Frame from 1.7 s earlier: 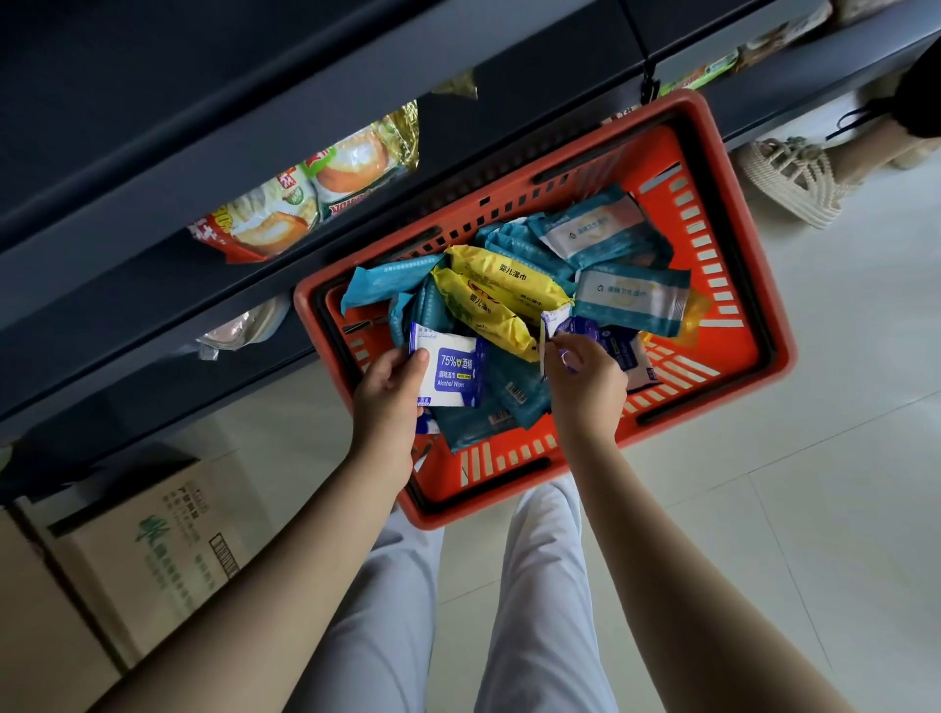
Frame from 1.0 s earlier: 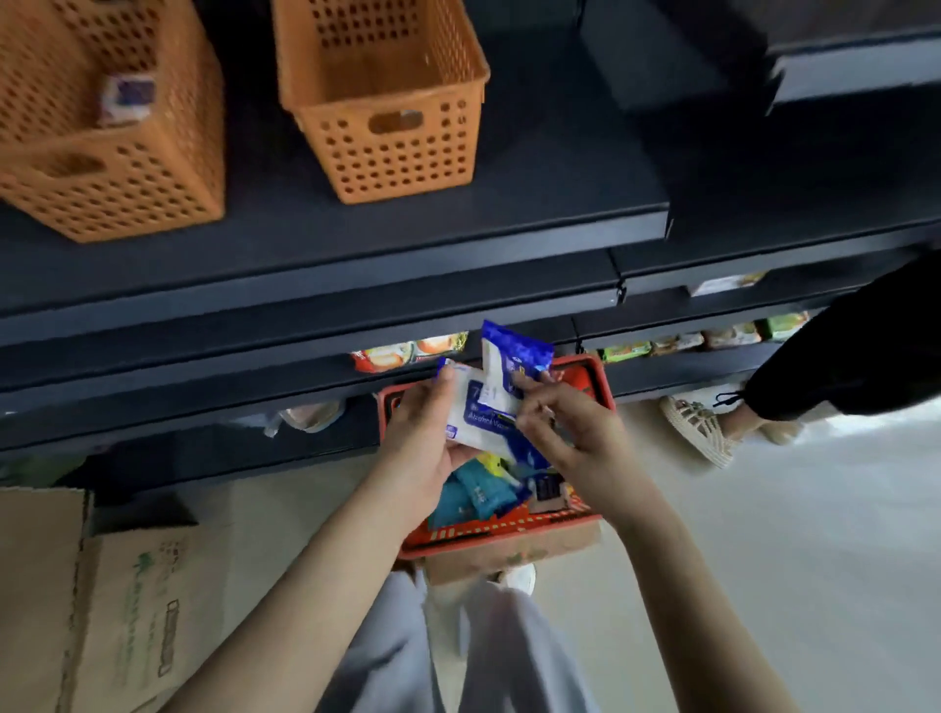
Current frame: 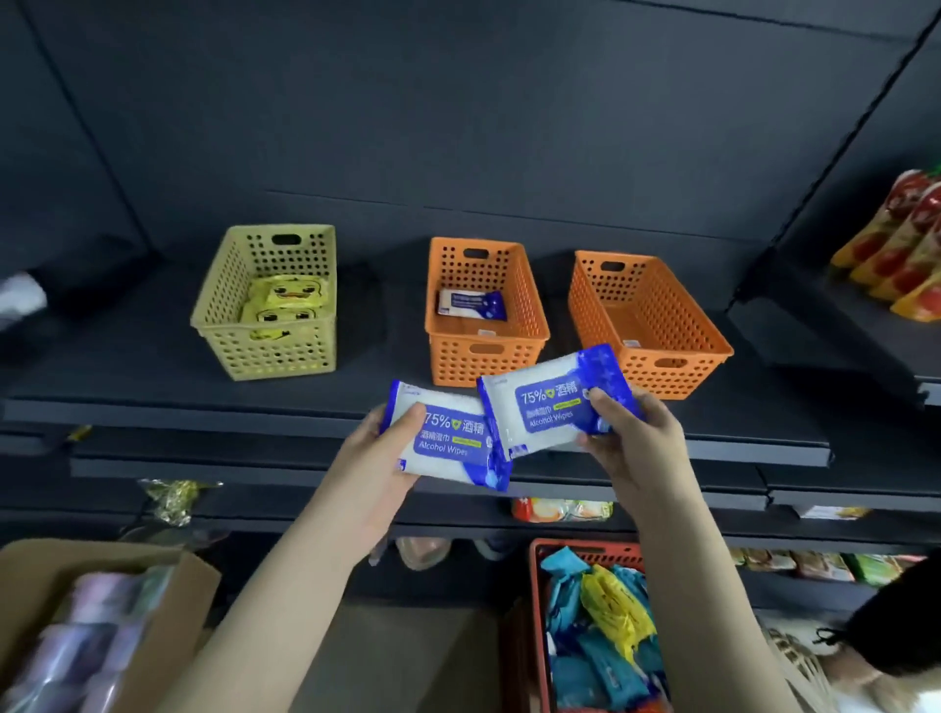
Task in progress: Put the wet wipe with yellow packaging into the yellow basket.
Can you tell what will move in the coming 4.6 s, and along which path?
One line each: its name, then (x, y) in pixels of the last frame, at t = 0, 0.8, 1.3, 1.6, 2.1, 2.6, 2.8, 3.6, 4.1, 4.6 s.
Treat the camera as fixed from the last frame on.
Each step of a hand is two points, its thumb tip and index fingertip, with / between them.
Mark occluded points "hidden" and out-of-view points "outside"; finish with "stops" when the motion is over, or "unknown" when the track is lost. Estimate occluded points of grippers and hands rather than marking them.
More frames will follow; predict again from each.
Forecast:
blue and white alcohol wipes pack: (557, 401) (488, 273) (467, 316) (467, 324) stops
blue and white alcohol wipes pack: (448, 437) (396, 265) (405, 248) (409, 254) (420, 251) (481, 291) (470, 346) (470, 359) (471, 360) (455, 327)
left hand: (424, 408)/(433, 402) (371, 243)/(372, 249) (386, 229)/(390, 233) (389, 234)/(394, 241) (393, 231)/(404, 240) (438, 255)/(439, 247) (431, 259)/(437, 254) (432, 266)/(438, 260) (434, 259)/(436, 261) (384, 318)/(390, 308)
right hand: (592, 391)/(601, 391) (500, 271)/(505, 263) (473, 320)/(483, 305) (479, 327)/(484, 294) (476, 257)/(469, 271) (491, 291)/(493, 280) (471, 340)/(477, 330) (461, 356)/(461, 340) (463, 351)/(468, 338) (486, 336)/(494, 312)

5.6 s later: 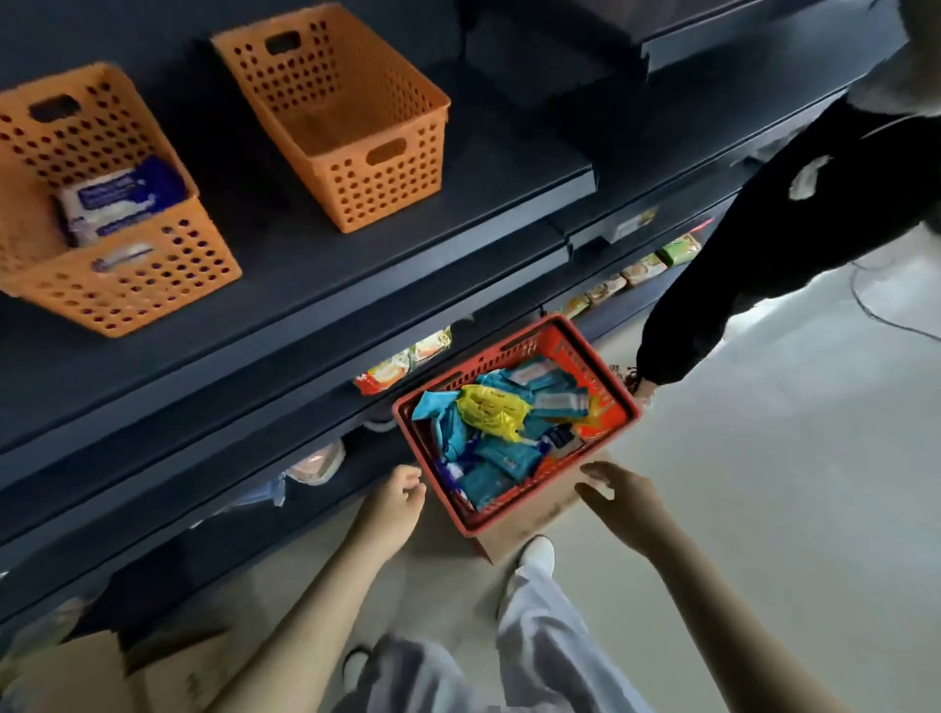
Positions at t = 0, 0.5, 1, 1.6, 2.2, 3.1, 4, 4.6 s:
yellow duck wipes pack: (497, 401) (497, 401) (497, 401) (493, 417) (521, 391) (203, 381) outside outside
yellow duck wipes pack: (487, 419) (487, 419) (497, 426) (484, 447) (488, 430) (91, 455) outside outside
left hand: (419, 484)/(421, 475) (481, 421)/(466, 421) (491, 407)/(481, 426) (474, 436)/(471, 441) (472, 407)/(470, 420) outside/(71, 402) outside outside
right hand: (580, 491)/(581, 471) (556, 413)/(554, 417) (523, 398)/(518, 405) (515, 419)/(525, 436) (536, 395)/(529, 396) (248, 267)/(263, 335) outside outside

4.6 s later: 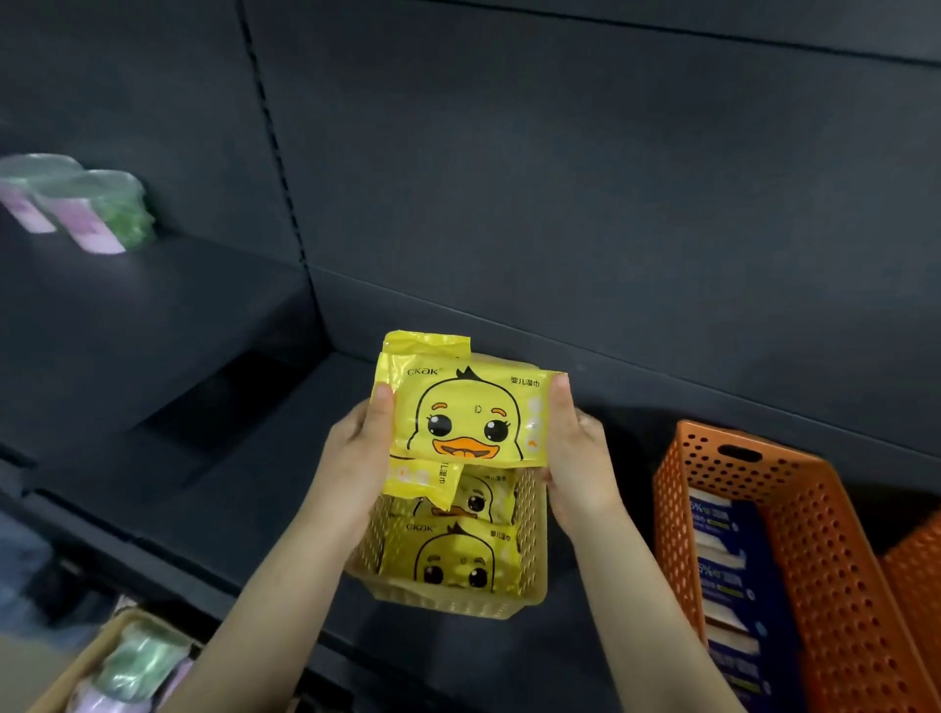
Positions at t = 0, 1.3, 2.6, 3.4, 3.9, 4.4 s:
yellow duck wipes pack: (416, 429) (371, 361) (449, 400) (418, 408) (428, 404) (440, 401)
left hand: (384, 382)/(413, 395) (362, 347)/(369, 346) (388, 360)/(400, 387) (345, 355)/(354, 385) (367, 343)/(372, 384) (364, 338)/(378, 378)
right hand: (554, 373)/(508, 412) (451, 424)/(472, 403) (525, 379)/(497, 401) (515, 383)/(501, 436) (519, 376)/(490, 406) (516, 372)/(502, 393)

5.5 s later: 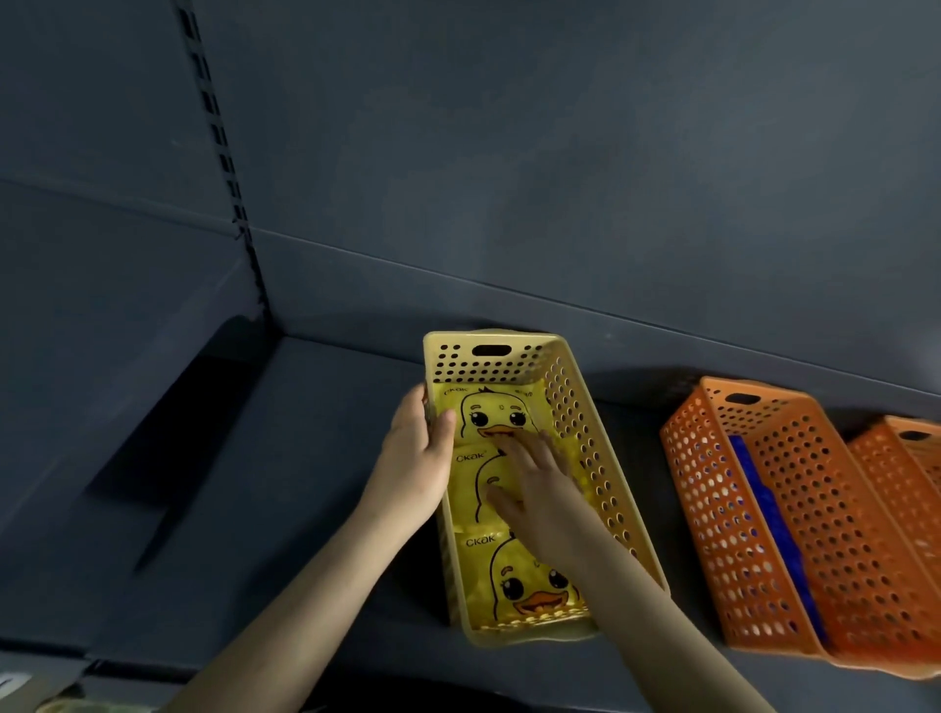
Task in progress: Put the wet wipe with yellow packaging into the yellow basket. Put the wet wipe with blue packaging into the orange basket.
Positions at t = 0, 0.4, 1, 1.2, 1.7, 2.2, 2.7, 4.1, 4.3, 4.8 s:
left hand: (453, 403)/(440, 378) (452, 402)/(440, 377) (451, 405)/(448, 384) (458, 407)/(451, 384) (634, 549)/(615, 479) outside outside outside outside outside
right hand: (479, 484)/(492, 424) (469, 489)/(476, 427) (468, 496)/(471, 433) (479, 483)/(484, 421) outside/(857, 682) outside outside outside outside outside

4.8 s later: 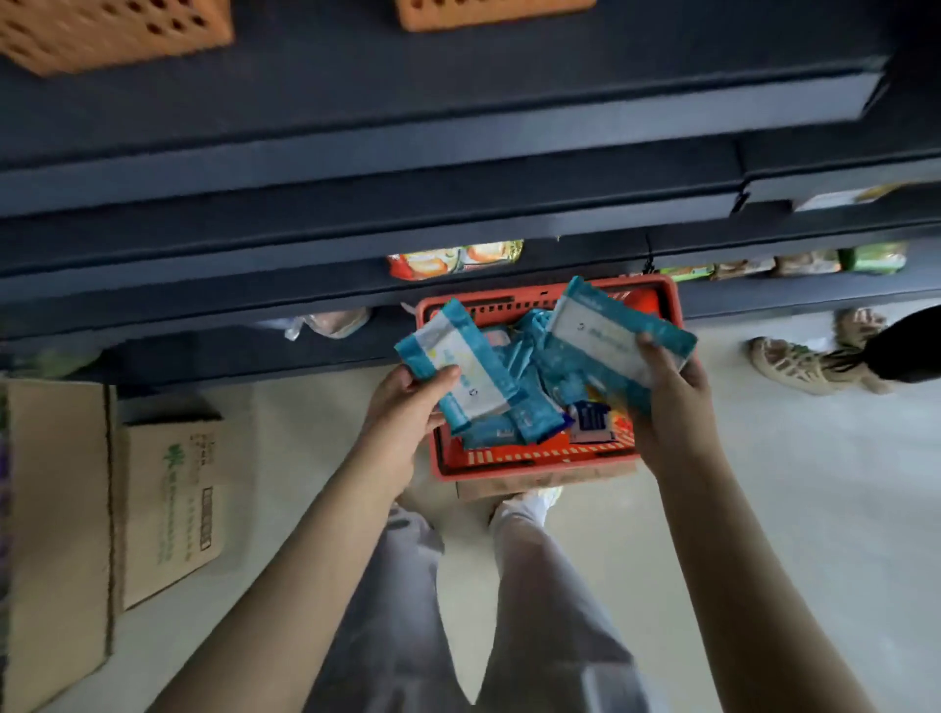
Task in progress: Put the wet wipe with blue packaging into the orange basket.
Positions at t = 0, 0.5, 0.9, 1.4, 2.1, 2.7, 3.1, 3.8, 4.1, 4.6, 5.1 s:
teal and white wipes pack: (615, 343) outside hidden outside outside outside outside stops
teal and white wipes pack: (457, 366) outside outside outside outside outside outside outside outside outside outside
orange perforated basket: (493, 12) (493, 12) (493, 12) (493, 12) (493, 12) (493, 12) (493, 12) (493, 12) (493, 12) outside outside
left hand: (457, 374)/(453, 364) outside outside outside outside outside outside outside outside outside outside
right hand: (640, 335)/(637, 327) (160, 123)/(167, 101) outside outside outside outside outside outside outside outside outside

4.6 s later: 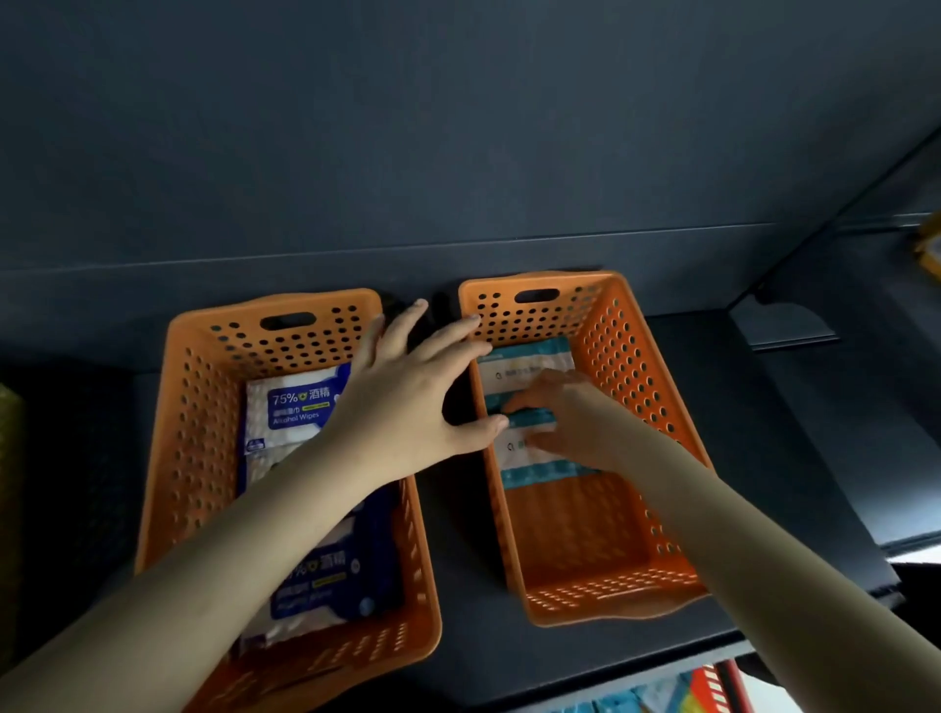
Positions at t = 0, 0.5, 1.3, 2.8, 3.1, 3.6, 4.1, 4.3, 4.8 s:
teal and white wipes pack: (538, 448) (519, 450) (511, 444) (526, 615) (526, 615) hidden hidden hidden hidden
orange perforated basket: (581, 445) (564, 449) (559, 441) (563, 534) (563, 534) (563, 534) hidden hidden hidden
teal and white wipes pack: (530, 681) (530, 681) (530, 681) (530, 681) (530, 681) (530, 681) (542, 669) (536, 660) (548, 683)
left hand: (508, 416)/(489, 337) (484, 419)/(470, 343) (476, 422)/(460, 348) outside outside outside (539, 676)/(526, 655) (539, 666)/(520, 648) (557, 689)/(524, 660)
right hand: (525, 438)/(499, 400) (518, 464)/(499, 407) (507, 451)/(516, 407) outside outside outside outside outside outside

